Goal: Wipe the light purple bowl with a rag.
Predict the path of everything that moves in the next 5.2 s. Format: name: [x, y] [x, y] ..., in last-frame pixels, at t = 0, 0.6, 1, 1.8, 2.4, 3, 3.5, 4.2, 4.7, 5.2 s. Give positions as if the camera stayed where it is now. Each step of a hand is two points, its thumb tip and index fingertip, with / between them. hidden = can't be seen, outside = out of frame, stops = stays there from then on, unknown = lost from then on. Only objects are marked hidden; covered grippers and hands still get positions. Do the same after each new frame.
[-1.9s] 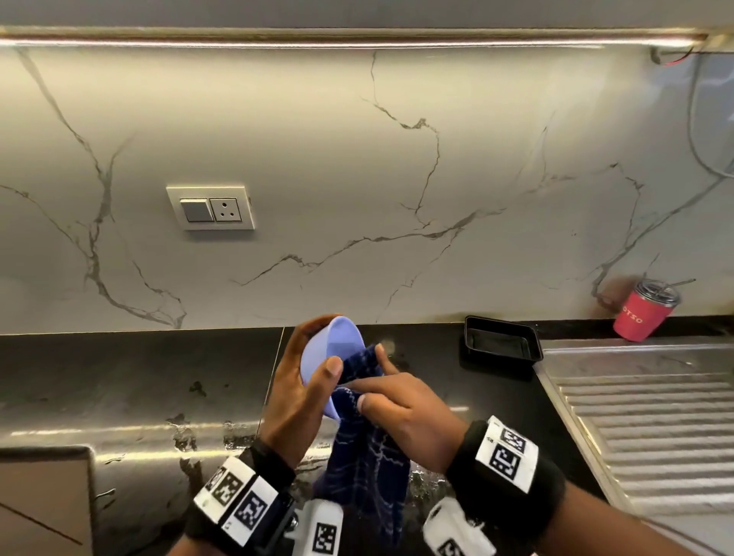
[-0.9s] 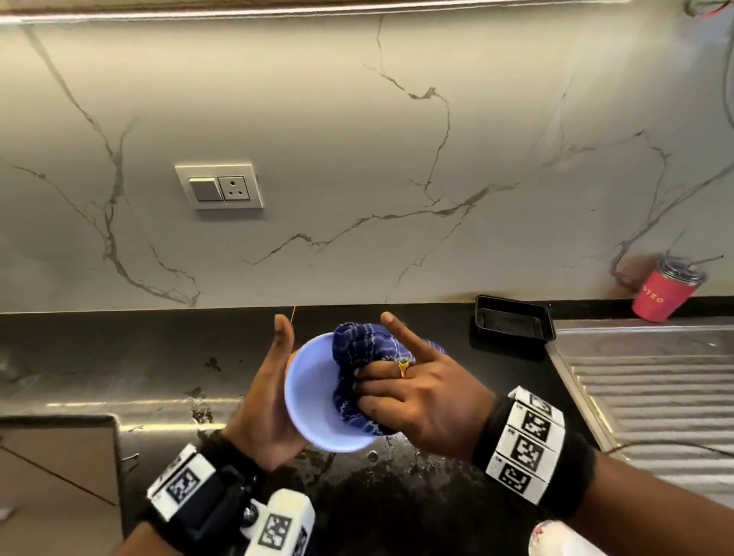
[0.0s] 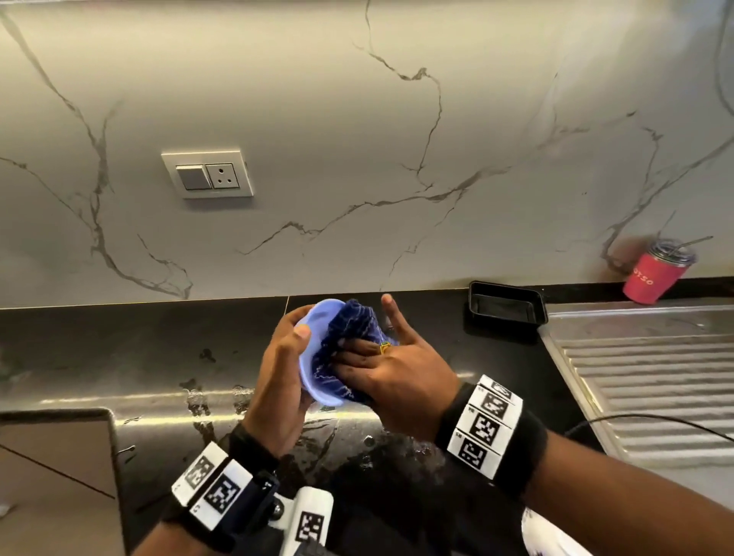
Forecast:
light purple bowl: [326, 352] [320, 397] [327, 355] [318, 361] [323, 364] [334, 384] [325, 355] [325, 385] [321, 352] [366, 391]
blue checkered rag: [349, 342] [341, 361] [345, 370] [339, 338] [364, 416] [360, 338] [363, 433] [350, 373] [354, 422] [419, 400]
left hand: [308, 328]/[328, 308] [297, 323]/[359, 355] [307, 325]/[331, 319] [306, 331]/[328, 312] [318, 353]/[331, 326] [321, 326]/[362, 336] [299, 314]/[327, 322] [312, 332]/[339, 343] [287, 317]/[335, 323] [349, 392]/[350, 399]
right hand: [364, 389]/[334, 377] [377, 377]/[369, 390] [360, 409]/[315, 389] [372, 375]/[328, 365] [372, 386]/[322, 359] [368, 382]/[330, 351] [368, 426]/[318, 393] [376, 406]/[329, 402] [379, 403]/[337, 379] [423, 372]/[413, 340]

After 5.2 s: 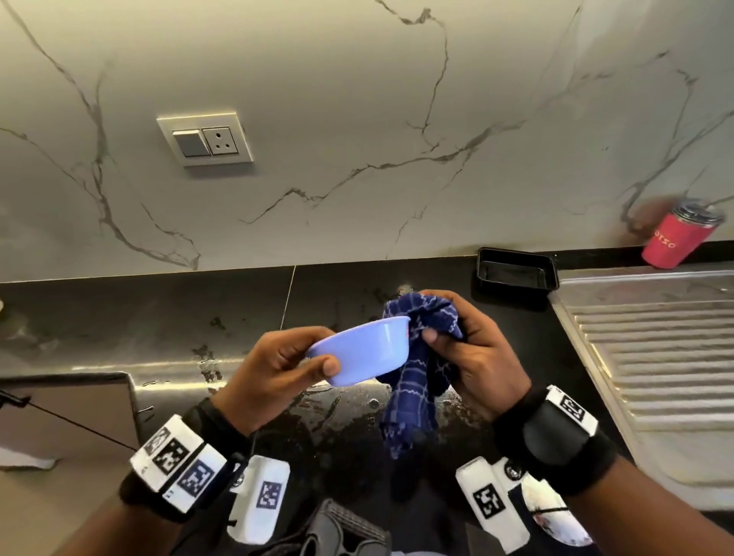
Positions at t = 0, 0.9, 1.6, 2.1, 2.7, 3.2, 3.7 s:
light purple bowl: [361, 351] [345, 300] [363, 308] [391, 313] [393, 358] [391, 344] [384, 334]
blue checkered rag: [417, 361] [363, 346] [400, 334] [409, 392] [477, 326] [516, 228] [499, 260]
left hand: [343, 351]/[346, 359] [264, 306]/[366, 288] [359, 304]/[371, 284] [400, 340]/[402, 321] [397, 340]/[403, 329] [387, 311]/[401, 302] [372, 295]/[385, 288]
right hand: [421, 333]/[412, 302] [367, 384]/[329, 353] [405, 280]/[388, 270] [417, 325]/[386, 339] [505, 277]/[472, 288] [509, 219]/[516, 204] [494, 252]/[495, 242]

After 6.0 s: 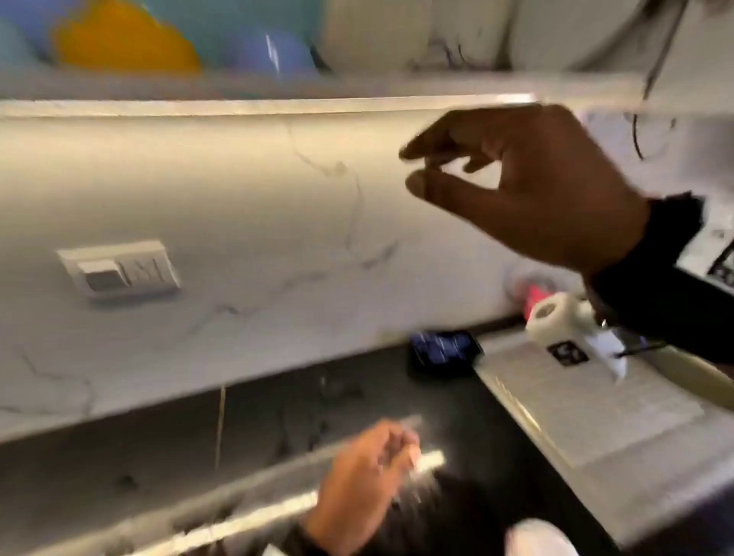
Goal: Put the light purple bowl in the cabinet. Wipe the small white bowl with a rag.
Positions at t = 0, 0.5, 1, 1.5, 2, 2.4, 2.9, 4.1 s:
blue checkered rag: [443, 347] [443, 347] [443, 347] [443, 347] [426, 336] [432, 323] [465, 348] [352, 450]
small white floral bowl: [539, 539] outside [471, 452] [434, 434] [377, 435] [369, 449] [353, 460] [316, 486]

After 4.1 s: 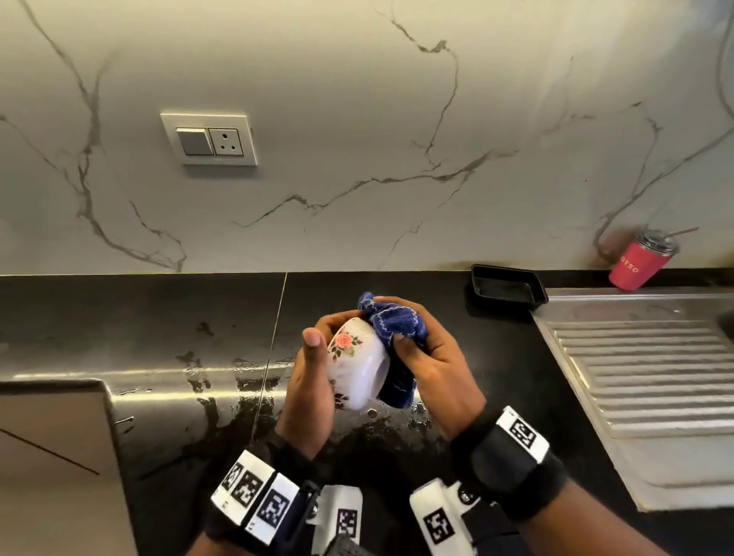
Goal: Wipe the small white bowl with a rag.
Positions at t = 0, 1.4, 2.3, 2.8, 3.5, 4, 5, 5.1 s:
blue checkered rag: [396, 342] [402, 315] [380, 373] [372, 354] [403, 356] [400, 321] [420, 359] [425, 354]
small white floral bowl: [357, 363] [371, 333] [356, 325] [349, 301] [356, 311] [369, 329] [366, 325] [373, 331]
left hand: [320, 327]/[359, 319] [337, 303]/[387, 303] [349, 296]/[407, 313] [313, 272]/[392, 297] [348, 285]/[361, 278] [408, 341]/[403, 299] [346, 296]/[374, 288] [360, 302]/[381, 292]
right hand: [394, 334]/[377, 310] [396, 294]/[379, 286] [387, 388]/[357, 360] [376, 361]/[353, 332] [399, 346]/[399, 322] [402, 326]/[378, 292] [425, 360]/[408, 312] [421, 343]/[406, 304]

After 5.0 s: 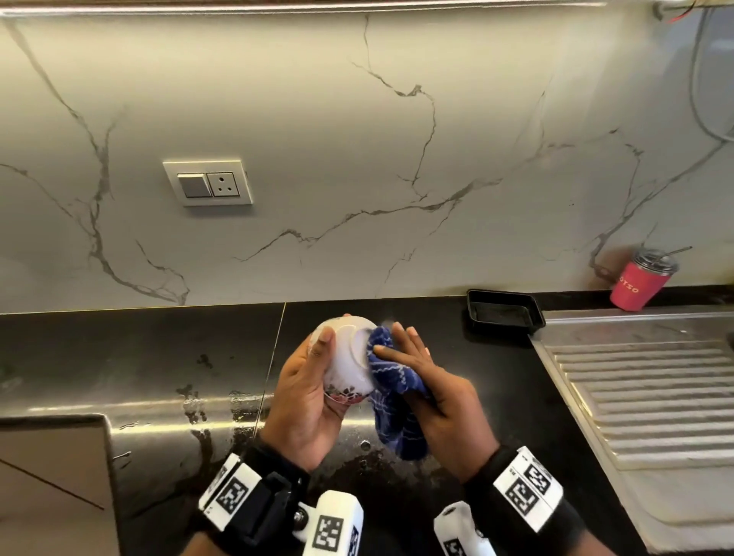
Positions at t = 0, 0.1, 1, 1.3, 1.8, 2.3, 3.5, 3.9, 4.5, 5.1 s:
blue checkered rag: [396, 392] [401, 387] [342, 341] [395, 354] [384, 348] [374, 343] [395, 383] [409, 374] [417, 401] [431, 411]
small white floral bowl: [344, 359] [350, 364] [359, 354] [362, 350] [358, 362] [348, 357] [360, 347] [383, 394] [374, 367] [398, 361]
left hand: [322, 331]/[353, 322] [336, 337]/[359, 325] [392, 381]/[379, 320] [389, 394]/[376, 339] [395, 402]/[380, 337] [389, 388]/[374, 328] [318, 326]/[378, 324] [348, 343]/[395, 341] [348, 334]/[387, 336] [392, 410]/[419, 388]
right hand: [404, 392]/[381, 346] [399, 376]/[382, 337] [345, 357]/[322, 321] [376, 298]/[359, 301] [363, 324]/[347, 309] [367, 343]/[350, 312] [392, 374]/[374, 330] [375, 336]/[360, 329] [419, 344]/[405, 321] [435, 337]/[417, 339]

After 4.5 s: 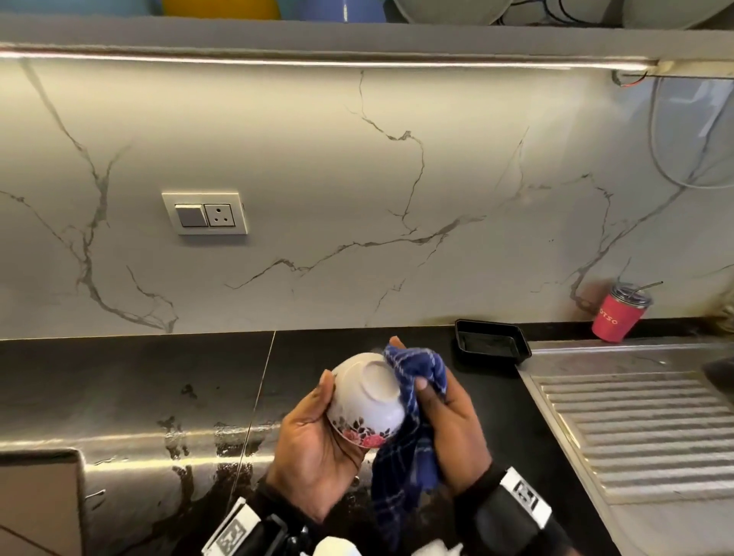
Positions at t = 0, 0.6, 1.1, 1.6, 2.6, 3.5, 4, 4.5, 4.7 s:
blue checkered rag: [408, 433] [421, 444] [416, 453] [407, 400] [341, 414] [370, 416] [366, 467] [364, 462] [366, 447]
small white floral bowl: [366, 399] [389, 393] [373, 415] [339, 409] [325, 400] [350, 415] [348, 385] [345, 379] [339, 362]
left hand: [341, 366]/[378, 367] [383, 444]/[409, 420] [396, 475]/[342, 356] [321, 414]/[333, 380] [327, 378]/[337, 360] [332, 351]/[385, 397] [338, 357]/[355, 354] [335, 349]/[353, 344] [346, 354]/[341, 327]
right hand: [410, 376]/[396, 353] [425, 369]/[407, 371] [401, 391]/[388, 381] [409, 361]/[405, 348] [359, 427]/[323, 411] [379, 423]/[364, 419] [369, 441]/[346, 417] [364, 437]/[336, 411] [356, 426]/[346, 397]

